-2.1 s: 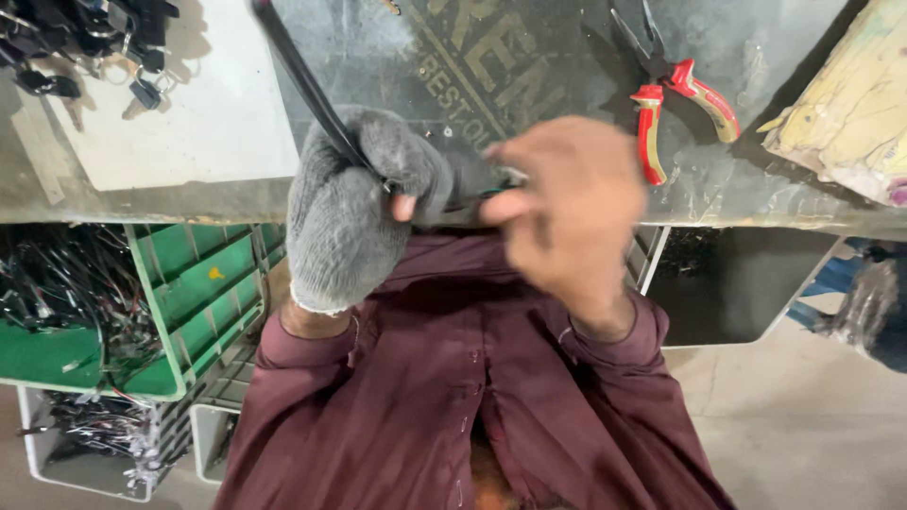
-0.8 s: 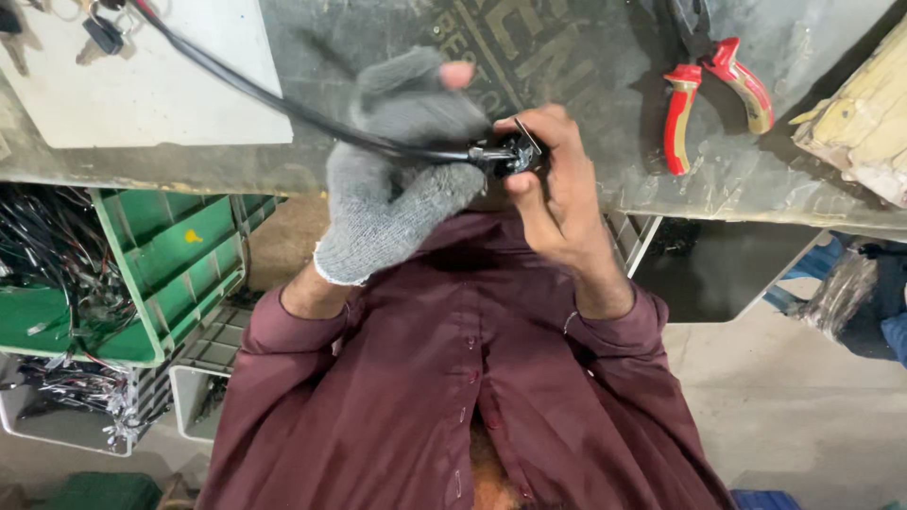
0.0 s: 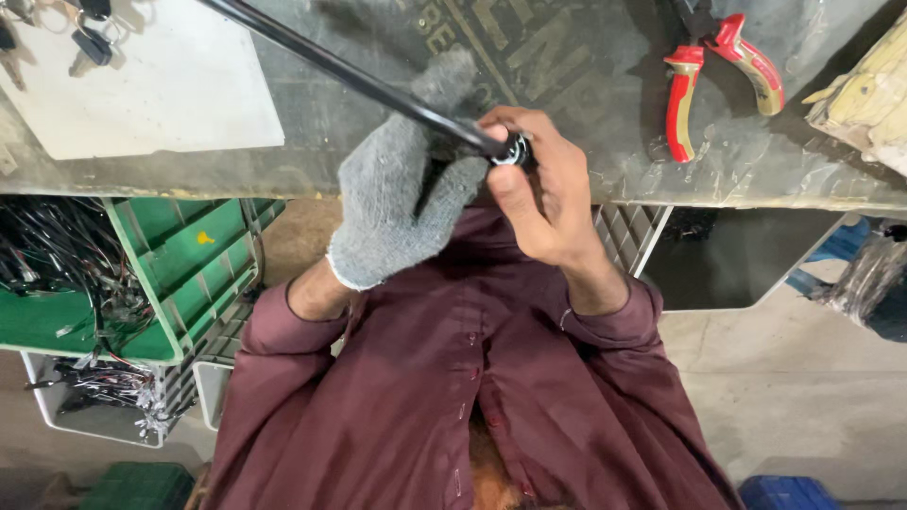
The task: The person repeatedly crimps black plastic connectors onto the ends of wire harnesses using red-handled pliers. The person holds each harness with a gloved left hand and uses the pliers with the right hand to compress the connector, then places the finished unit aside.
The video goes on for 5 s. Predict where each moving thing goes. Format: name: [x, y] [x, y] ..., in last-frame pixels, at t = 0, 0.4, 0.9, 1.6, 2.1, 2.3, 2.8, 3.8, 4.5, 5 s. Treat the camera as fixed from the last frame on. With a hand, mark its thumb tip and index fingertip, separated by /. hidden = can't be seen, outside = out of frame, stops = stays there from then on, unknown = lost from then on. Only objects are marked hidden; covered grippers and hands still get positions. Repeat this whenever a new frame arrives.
red-handled pliers: [707, 47] [707, 47] [707, 47] [685, 59] [548, 150] [539, 152] [526, 143] [514, 161] [527, 133] [597, 55]
black wire harness with connector: [461, 132] [465, 149] [441, 183] [504, 118] [510, 144] [507, 141] [491, 129] [505, 126] [509, 140] hidden
left hand: [480, 161]/[465, 118] [503, 195]/[525, 136] [485, 218]/[494, 192] [473, 172]/[482, 138] [467, 181]/[475, 104] [458, 170]/[477, 108] [486, 193]/[460, 107] [468, 173]/[469, 97] [473, 200]/[457, 131] outside
right hand: [503, 163]/[494, 124] [502, 178]/[494, 156] [480, 219]/[465, 183] [640, 86]/[725, 42] [509, 140]/[538, 113] [510, 145]/[529, 115] [509, 150]/[529, 114] [500, 163]/[528, 141] [488, 117]/[524, 102] [527, 94]/[614, 9]

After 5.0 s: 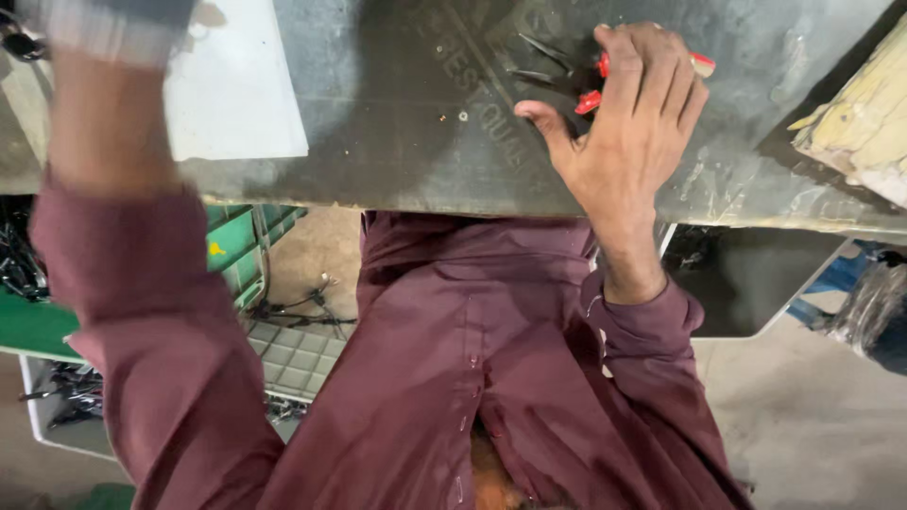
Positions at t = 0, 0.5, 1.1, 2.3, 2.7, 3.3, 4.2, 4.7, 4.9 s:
black wire harness with connector: hidden outside [565, 173] [626, 305] [472, 113] [454, 174] [484, 153] [456, 156] [473, 117]
left hand: outside outside [420, 139]/[442, 113] [592, 310]/[603, 291] [453, 161]/[485, 133] [468, 186]/[447, 131] [509, 210]/[531, 147] [478, 200]/[490, 183] [475, 161]/[490, 100]
right hand: [533, 118]/[614, 44] [551, 110]/[598, 68] [577, 208]/[500, 217] [891, 393]/[864, 415] [643, 94]/[648, 21] [509, 191]/[501, 127] [509, 193]/[497, 182] [484, 206]/[500, 155] [499, 186]/[518, 125]

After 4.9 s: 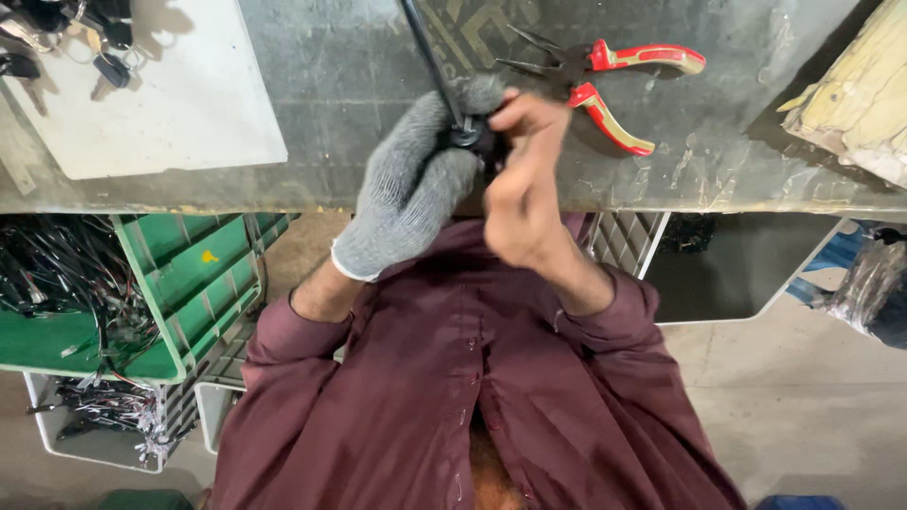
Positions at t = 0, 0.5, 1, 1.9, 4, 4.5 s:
red-handled pliers: [594, 76] [668, 100] [522, 157] [505, 174] [556, 85] [551, 80]
black wire harness with connector: [456, 113] [510, 151] [497, 159] [495, 134] hidden hidden
black wire harness with connector: hidden hidden hidden hidden outside [425, 254]
left hand: [460, 158]/[472, 94] [462, 193]/[488, 155] [472, 219]/[474, 121] [433, 185]/[443, 129] outside [465, 194]/[489, 168]
right hand: [486, 181]/[504, 118] [690, 153]/[650, 80] [495, 135]/[530, 121] [491, 177]/[505, 152] [491, 88]/[563, 37] [406, 316]/[391, 311]

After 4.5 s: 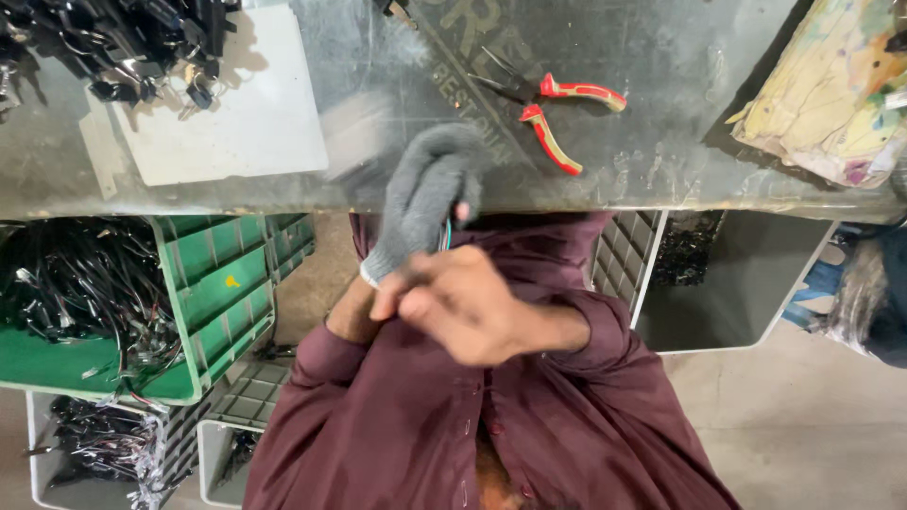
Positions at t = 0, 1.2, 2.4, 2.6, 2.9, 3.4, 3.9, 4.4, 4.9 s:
red-handled pliers: [543, 102] [543, 102] [543, 102] [543, 102] [543, 102] [543, 102] [543, 102] [543, 102] [598, 128]
black wire harness with connector: [442, 248] [572, 275] [458, 202] [460, 193] [464, 174] [498, 147] [473, 228] [474, 122] [516, 144]
left hand: [475, 202]/[495, 181] [551, 293]/[566, 268] [472, 213]/[454, 184] [503, 197]/[486, 166] [501, 188]/[471, 156] [496, 196]/[482, 131] [495, 258]/[506, 238] [469, 160]/[481, 117] [483, 183]/[508, 155]
right hand: [428, 292]/[414, 293] [839, 303]/[696, 326] [516, 198]/[511, 162] [519, 196]/[510, 154] [517, 194]/[517, 151] [517, 190]/[503, 179] [517, 259]/[475, 223] [483, 209]/[517, 133] [563, 150]/[572, 119]

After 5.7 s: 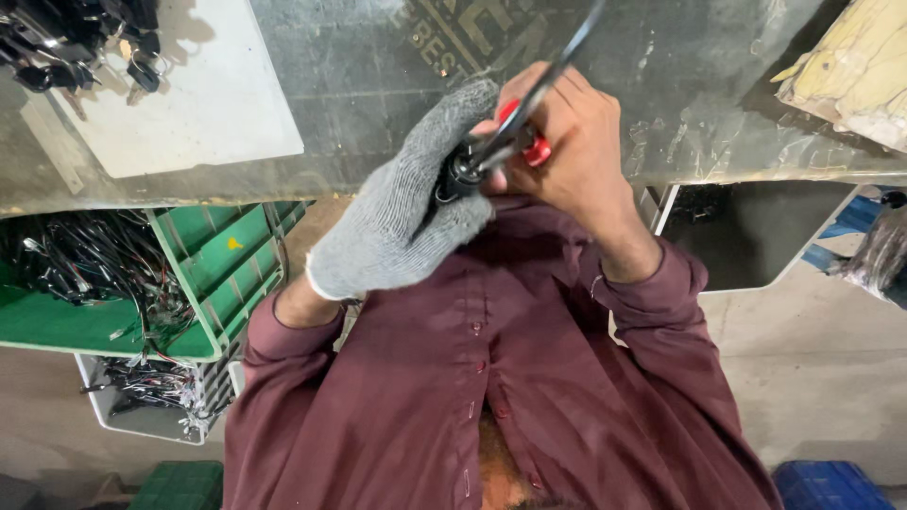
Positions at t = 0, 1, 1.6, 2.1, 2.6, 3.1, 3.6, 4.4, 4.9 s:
red-handled pliers: [522, 136] [509, 156] [508, 135] [541, 38] stops
black wire harness with connector: [500, 137] [503, 108] [499, 134] hidden hidden hidden hidden hidden hidden
black wire harness with connector: hidden hidden hidden hidden hidden [523, 120] [496, 108] [696, 211] [473, 7]
left hand: [473, 199]/[464, 96] [458, 167]/[456, 93] [472, 175]/[470, 90] [113, 78]/outside outside [492, 142]/[510, 96] [469, 73]/[489, 11] [628, 251]/[638, 227] [460, 56]/[485, 17]
right hand: [470, 142]/[513, 115] [487, 164]/[517, 140] [478, 131]/[500, 106] unknown

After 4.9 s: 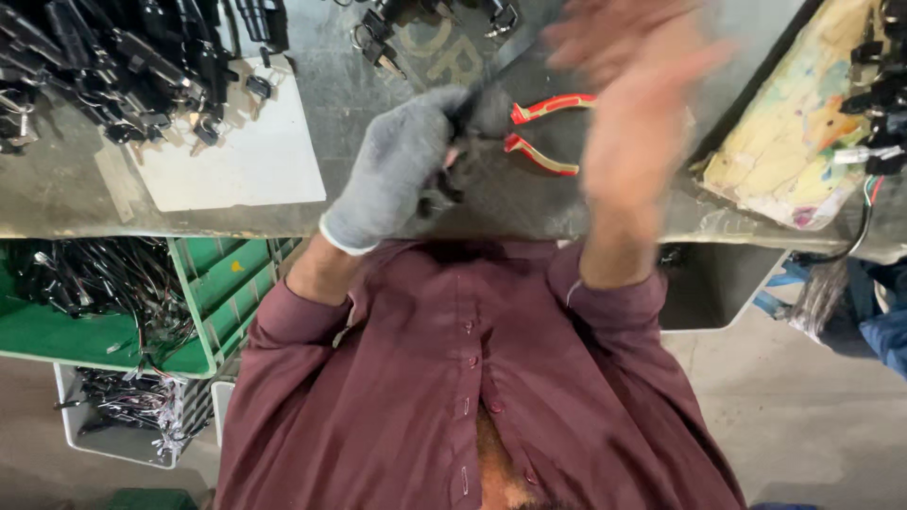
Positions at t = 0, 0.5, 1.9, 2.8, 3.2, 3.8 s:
red-handled pliers: [519, 127] [519, 127] [519, 127] [534, 139] [520, 160] [509, 172]
black wire harness with connector: [471, 106] [446, 151] [451, 197] [484, 120] [510, 160] [486, 152]
left hand: [459, 141]/[479, 112] [459, 169]/[441, 125] [480, 239]/[491, 201] [460, 161]/[475, 130] [463, 183]/[482, 143] [483, 205]/[463, 130]
right hand: [677, 82]/[656, 16] [496, 171]/[498, 121] [497, 230]/[475, 219] [512, 156]/[549, 122] [494, 162]/[515, 150] [489, 181]/[518, 155]

